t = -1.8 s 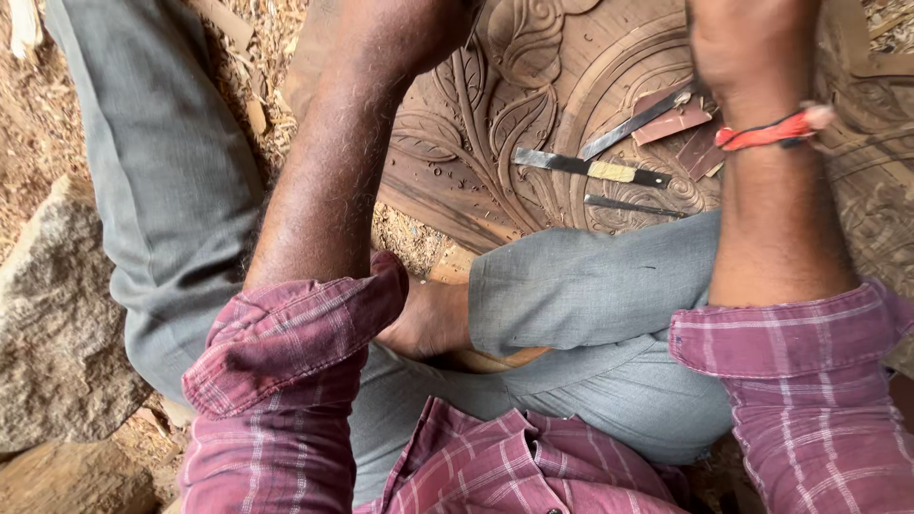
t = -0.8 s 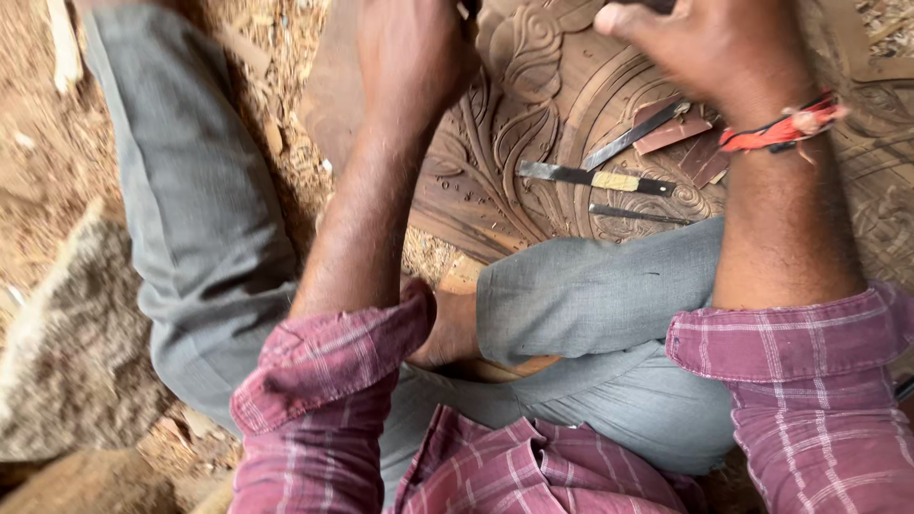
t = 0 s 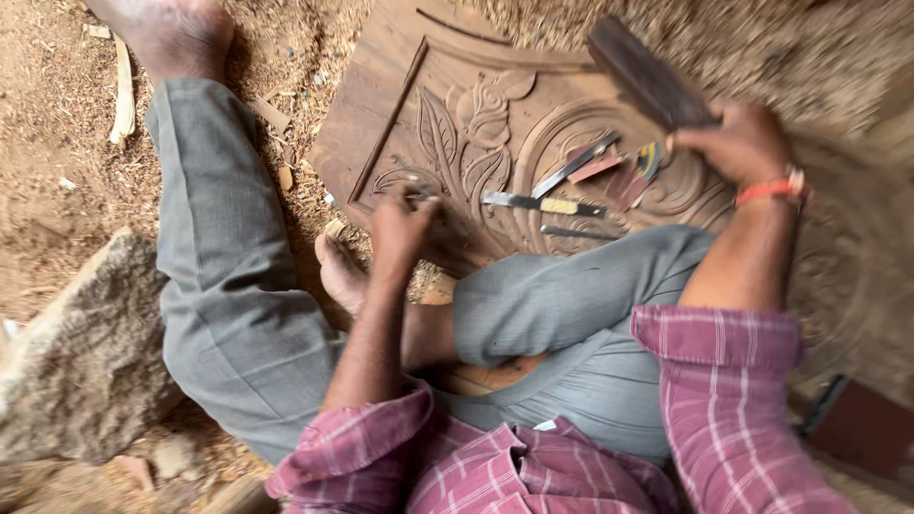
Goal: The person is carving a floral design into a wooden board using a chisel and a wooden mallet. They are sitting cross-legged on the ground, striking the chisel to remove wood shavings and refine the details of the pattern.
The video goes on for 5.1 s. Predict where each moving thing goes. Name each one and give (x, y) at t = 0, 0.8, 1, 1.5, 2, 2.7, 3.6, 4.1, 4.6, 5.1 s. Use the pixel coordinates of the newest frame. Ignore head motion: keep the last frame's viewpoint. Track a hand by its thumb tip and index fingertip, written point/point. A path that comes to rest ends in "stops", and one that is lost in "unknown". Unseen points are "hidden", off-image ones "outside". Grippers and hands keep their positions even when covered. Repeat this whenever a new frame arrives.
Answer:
thin metal carving chisel: (433, 208) (408, 175) (418, 182) (398, 179) stops
dark wooden mallet: (654, 83) (708, 134) (717, 164) (704, 150) stops
green and yellow abrasive disc piece: (650, 160) (650, 160) (650, 160) (650, 160) (568, 153) (461, 143) (448, 125) (450, 106) (440, 95) (486, 220)
left hand: (437, 201)/(427, 191) (420, 202)/(401, 193) (433, 207)/(415, 200) (432, 199)/(429, 213) (414, 211)/(420, 216) (402, 195)/(407, 198) (405, 190)/(412, 190) (413, 189)/(419, 188) (420, 193)/(425, 190) (438, 209)/(443, 195)
right hand: (677, 142)/(699, 126) (696, 166)/(691, 154) (621, 155)/(617, 146) (725, 115)/(716, 113) (670, 122)/(673, 122) (461, 141)/(469, 133) (455, 118)/(462, 112) (468, 96)/(467, 85) (459, 93)/(455, 67) (484, 216)/(480, 208)

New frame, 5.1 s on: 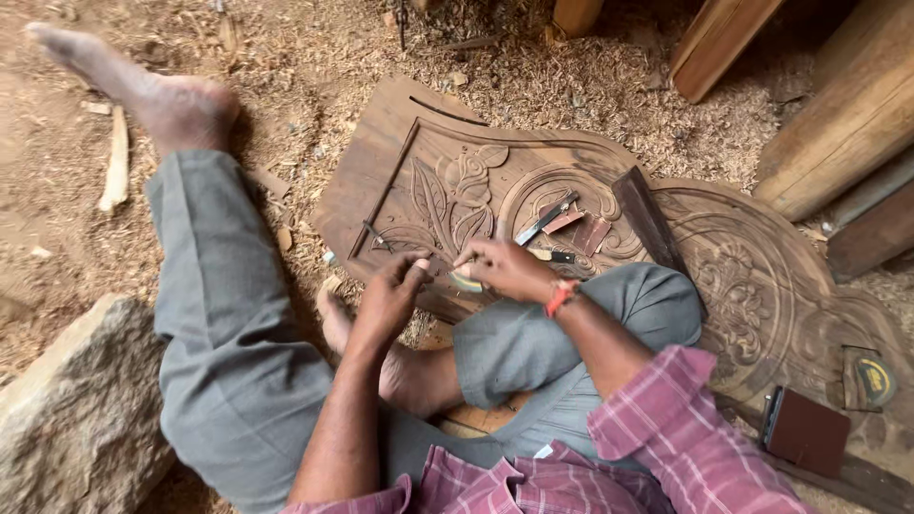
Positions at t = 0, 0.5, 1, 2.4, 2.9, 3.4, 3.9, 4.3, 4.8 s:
green and yellow abrasive disc piece: (466, 280) (440, 241) (417, 206) (416, 212) (476, 295) (483, 290) stops
reddish sandpaper strip: (563, 220) (563, 220) (563, 220) (563, 220) (563, 220) (556, 224) (497, 261) (466, 285) (466, 259)
left hand: (424, 271)/(426, 259) (451, 280)/(446, 271) (419, 208)/(403, 216) (422, 212)/(412, 228) (469, 295)/(463, 293) (463, 290)/(453, 274) (442, 278)/(443, 265) (462, 286)/(464, 287) (440, 281)/(420, 256)
right hand: (464, 275)/(460, 269) (465, 272)/(454, 258) (523, 182)/(521, 174) (522, 185)/(520, 176) (585, 167)/(580, 173) (566, 211)/(572, 221) (506, 246)/(504, 239) (470, 267)/(463, 258) (466, 244)/(466, 244)

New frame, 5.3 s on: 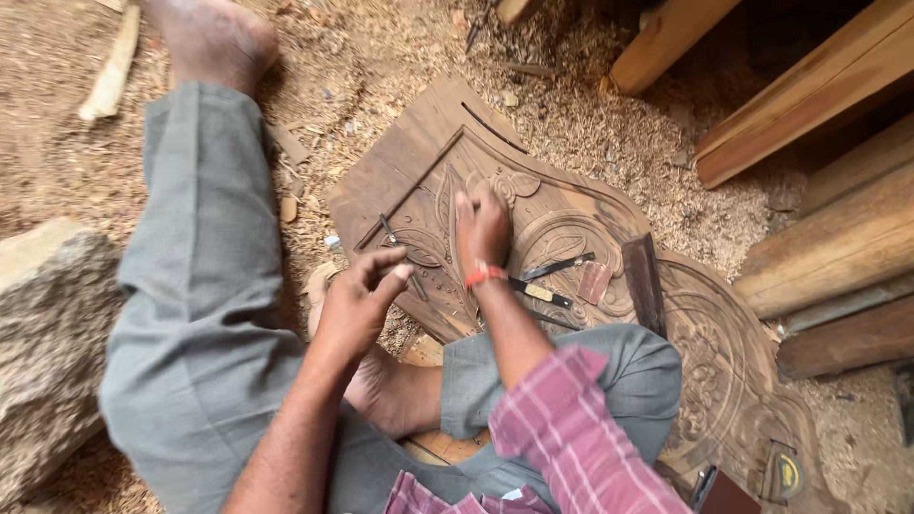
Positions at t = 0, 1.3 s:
right hand: (456, 194)/(464, 202) (450, 237)/(463, 247)

